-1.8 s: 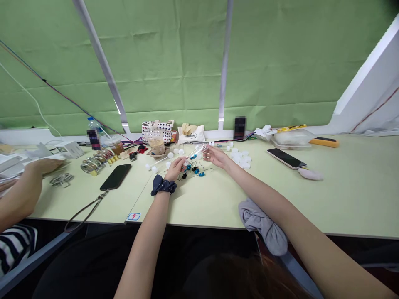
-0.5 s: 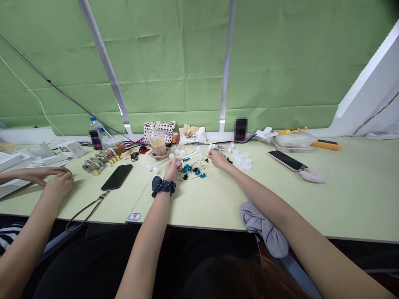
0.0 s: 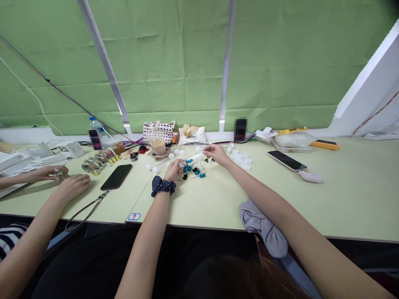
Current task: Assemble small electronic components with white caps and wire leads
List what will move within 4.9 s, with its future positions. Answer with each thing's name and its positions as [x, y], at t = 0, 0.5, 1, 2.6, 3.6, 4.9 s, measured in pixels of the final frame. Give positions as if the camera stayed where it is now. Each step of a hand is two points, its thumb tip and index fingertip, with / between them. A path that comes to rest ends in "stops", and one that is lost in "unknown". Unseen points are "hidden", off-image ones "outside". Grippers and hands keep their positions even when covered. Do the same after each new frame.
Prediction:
clear tube with blue flower: [194, 159] [194, 156] [192, 157] [194, 160] [195, 162] [218, 149]
white tube cap: hidden hidden hidden [204, 152] [206, 159] [229, 146]
left hand: [182, 159]/[185, 161] [184, 160]/[186, 163] [183, 160]/[186, 162] [186, 161]/[187, 165] [184, 159]/[187, 164] [177, 162]/[174, 160]
right hand: [203, 152]/[204, 152] [207, 147]/[205, 146] [232, 158]/[230, 156] [204, 152]/[204, 153] [194, 163]/[199, 160] [221, 147]/[224, 145]

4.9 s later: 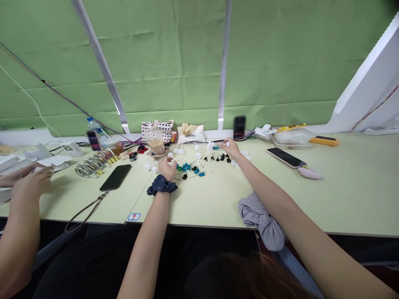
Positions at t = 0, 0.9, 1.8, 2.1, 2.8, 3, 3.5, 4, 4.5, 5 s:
left hand: [176, 161]/[173, 160] [175, 166]/[170, 163] [191, 171]/[193, 167] [188, 167]/[189, 165] [187, 167]/[189, 164] [187, 167]/[189, 164] [188, 166]/[191, 163] [189, 167]/[192, 163] stops
right hand: [220, 145]/[223, 143] [217, 152]/[214, 145] [199, 168]/[200, 168] [198, 168]/[201, 169] [199, 169]/[197, 165] [198, 168]/[199, 167] [197, 160]/[198, 161] [197, 159]/[198, 160] [197, 159]/[196, 161] [195, 155]/[194, 152]

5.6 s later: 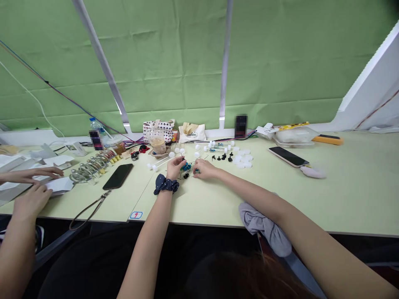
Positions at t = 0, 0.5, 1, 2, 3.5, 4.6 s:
thin dried flower sprig: hidden [193, 171] [205, 162] [204, 164] [204, 165] [191, 161]
right hand: [194, 177]/[194, 174] [191, 171]/[192, 171] [205, 162]/[207, 163] [210, 172]/[208, 171] [210, 172]/[207, 171] [195, 163]/[192, 163]

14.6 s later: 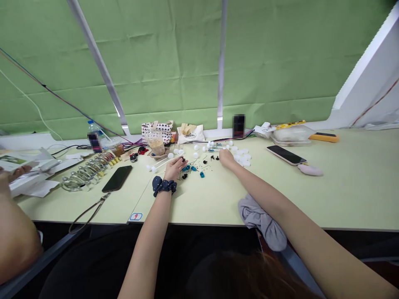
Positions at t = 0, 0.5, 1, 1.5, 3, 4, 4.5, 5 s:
left hand: [183, 159]/[183, 159] [187, 162]/[186, 160] [191, 167]/[189, 163] [191, 167]/[190, 164] [190, 167]/[188, 163] [189, 166]/[187, 162] stops
right hand: [223, 159]/[220, 158] [197, 160]/[200, 160] [193, 169]/[195, 166] [194, 169]/[197, 166] [193, 162]/[194, 162] [193, 160]/[195, 160] [193, 159]/[195, 164] [193, 160]/[196, 160]

